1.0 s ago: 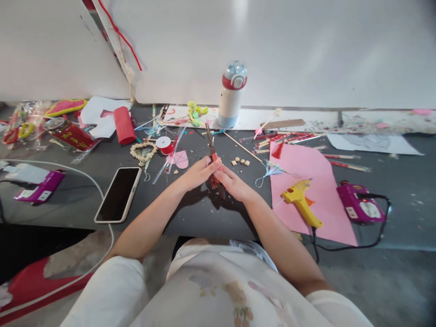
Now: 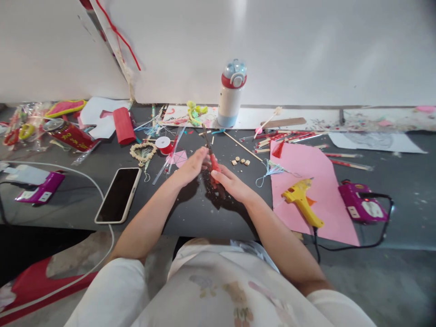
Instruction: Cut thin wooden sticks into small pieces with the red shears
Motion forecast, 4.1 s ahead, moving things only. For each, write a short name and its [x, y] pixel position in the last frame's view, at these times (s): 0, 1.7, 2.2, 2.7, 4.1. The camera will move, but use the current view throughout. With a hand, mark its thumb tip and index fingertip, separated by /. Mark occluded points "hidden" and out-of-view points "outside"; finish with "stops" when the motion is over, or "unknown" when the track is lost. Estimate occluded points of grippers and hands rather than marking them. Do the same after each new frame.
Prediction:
short thin wooden stick: [204, 134] [203, 136] [203, 136] [202, 136] [196, 139]
left hand: [205, 145]/[212, 156] [220, 159]/[216, 166] unknown
right hand: [210, 171]/[212, 175] [210, 173]/[207, 176] [209, 175]/[204, 178] [208, 175]/[208, 176] [212, 176]/[210, 187]

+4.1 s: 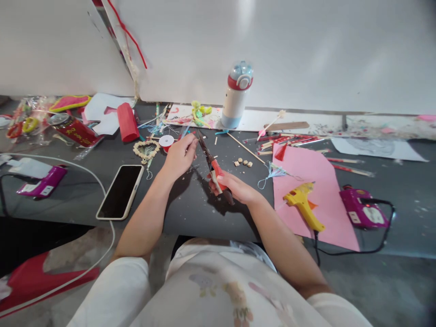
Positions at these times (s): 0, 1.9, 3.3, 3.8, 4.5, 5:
short thin wooden stick: [201, 138] [210, 134] [202, 138] [203, 138] [211, 134] [212, 135]
left hand: [201, 141]/[194, 152] [226, 160]/[222, 162] [198, 141]/[197, 149] [200, 139]/[200, 146] [224, 158]/[220, 165] [228, 162]/[220, 165]
right hand: [215, 176]/[213, 186] [213, 170]/[211, 175] [213, 175]/[211, 187] [212, 175]/[212, 183] [212, 171]/[210, 173] [213, 171]/[209, 174]

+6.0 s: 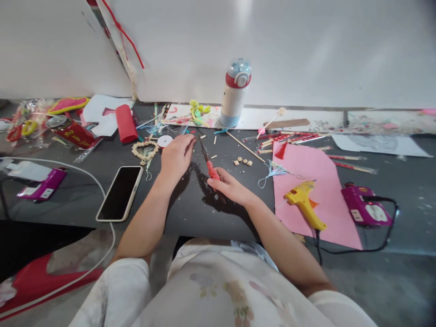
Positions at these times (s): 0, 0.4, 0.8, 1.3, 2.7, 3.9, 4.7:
red-handled shears: [209, 163] [208, 164] [209, 165] [209, 165] [215, 157] [209, 164] [219, 154]
short thin wooden stick: [200, 137] [200, 139] [200, 140] [199, 139] [208, 135] [201, 140] [213, 132]
left hand: [195, 141]/[196, 140] [195, 141]/[197, 146] [196, 140]/[196, 148] [196, 140]/[194, 150] [228, 163]/[220, 164] [199, 141]/[196, 152] [225, 159]/[223, 162]
right hand: [206, 179]/[212, 180] [206, 181]/[212, 183] [207, 182]/[210, 184] [208, 181]/[210, 185] [212, 171]/[209, 177] [207, 182]/[209, 181] [214, 167]/[213, 173]

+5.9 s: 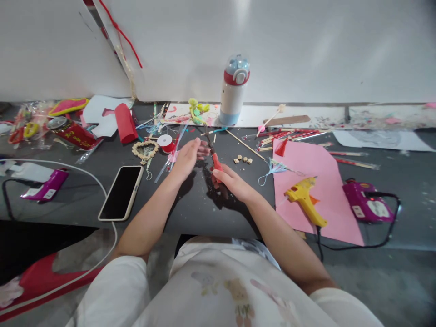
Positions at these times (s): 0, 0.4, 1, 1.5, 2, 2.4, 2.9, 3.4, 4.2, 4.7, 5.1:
left hand: [200, 135]/[208, 146] [198, 140]/[199, 144] [200, 138]/[199, 148] [201, 138]/[203, 146] [227, 160]/[220, 164] [226, 163]/[218, 165] [203, 141]/[198, 137] [197, 143]/[197, 148] [216, 150]/[216, 156] [226, 163]/[220, 164] [225, 159]/[221, 163]

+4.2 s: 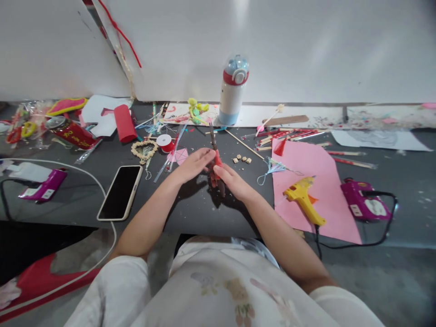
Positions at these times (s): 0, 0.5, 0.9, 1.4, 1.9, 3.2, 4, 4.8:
red-handled shears: [216, 153] [213, 155] [212, 154] [210, 158] [209, 160] [210, 159] [215, 156] [215, 155]
short thin wooden stick: [210, 133] [208, 134] [207, 134] [202, 137] [202, 137] [202, 138] [211, 132] [211, 133]
left hand: [215, 150]/[215, 155] [225, 162]/[219, 164] [224, 158]/[220, 162] [198, 141]/[198, 136] [195, 145]/[197, 143] [197, 136]/[198, 146] [223, 162]/[224, 158] [225, 160]/[223, 158]

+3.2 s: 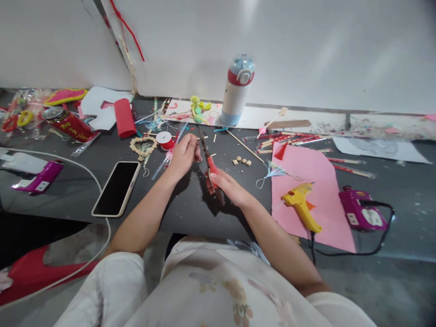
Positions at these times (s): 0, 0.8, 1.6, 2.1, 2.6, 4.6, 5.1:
short thin wooden stick: [203, 138] [213, 133] [213, 133] [204, 135] stops
left hand: [198, 136]/[198, 146] [223, 164]/[224, 159] [225, 162]/[223, 159] [202, 137]/[200, 138] [199, 138]/[195, 152] [199, 137]/[198, 143] [201, 137]/[197, 145]
right hand: [208, 172]/[209, 181] [208, 170]/[208, 166] [209, 169]/[209, 166] [209, 170]/[209, 175] [205, 178]/[207, 181] [214, 170]/[210, 173] [209, 174]/[209, 173]

